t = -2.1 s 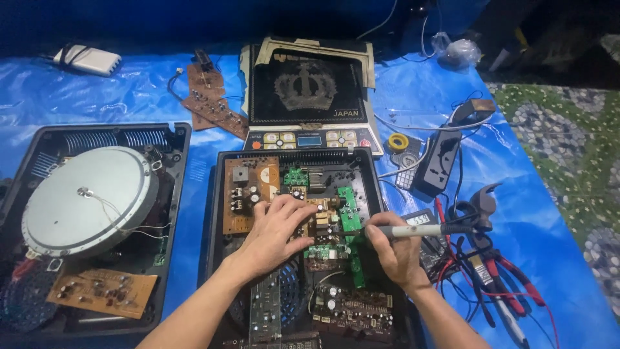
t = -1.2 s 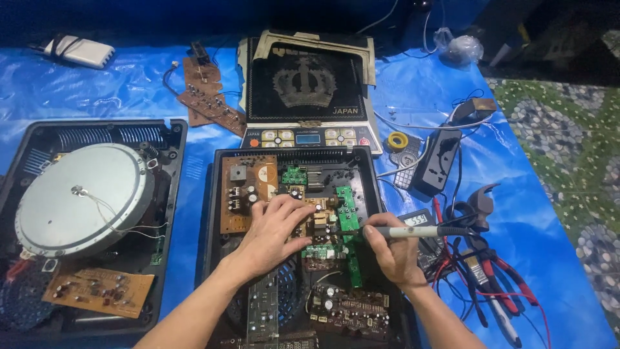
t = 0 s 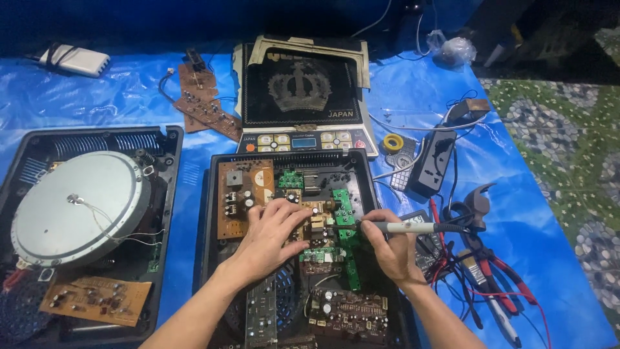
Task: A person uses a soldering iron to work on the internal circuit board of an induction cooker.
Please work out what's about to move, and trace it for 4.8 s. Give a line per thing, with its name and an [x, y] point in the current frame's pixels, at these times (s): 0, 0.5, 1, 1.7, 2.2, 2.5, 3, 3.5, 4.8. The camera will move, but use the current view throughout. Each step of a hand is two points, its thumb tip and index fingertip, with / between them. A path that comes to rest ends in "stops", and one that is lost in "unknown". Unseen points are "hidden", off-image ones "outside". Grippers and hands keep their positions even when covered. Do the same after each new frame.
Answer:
right hand: [365, 221]/[362, 222] [373, 219]/[369, 222] [363, 224]/[359, 223] [363, 224]/[361, 222] [364, 224]/[361, 223] [363, 224]/[361, 222] [373, 217]/[367, 222] [376, 214]/[371, 219] [361, 226]/[360, 224]

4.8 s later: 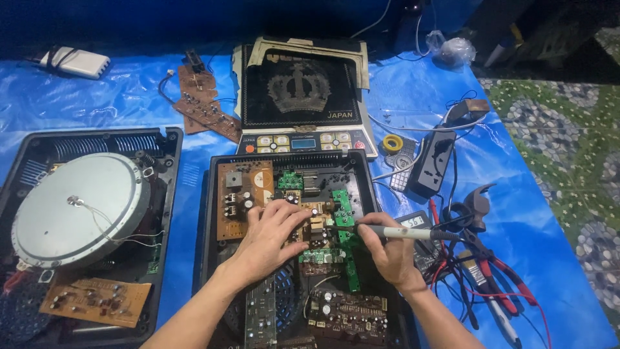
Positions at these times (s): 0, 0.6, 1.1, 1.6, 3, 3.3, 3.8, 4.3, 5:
grey soldering iron: [398, 233] [405, 233] [398, 235] [394, 237] [398, 242] [392, 244] [393, 246] [399, 238] [400, 232]
right hand: [360, 226]/[360, 225] [370, 226]/[366, 229] [361, 231]/[357, 233] [356, 233]/[353, 233] [361, 237]/[357, 238] [352, 243]/[351, 242] [354, 243]/[353, 245] [362, 235]/[359, 234] [364, 226]/[361, 225]

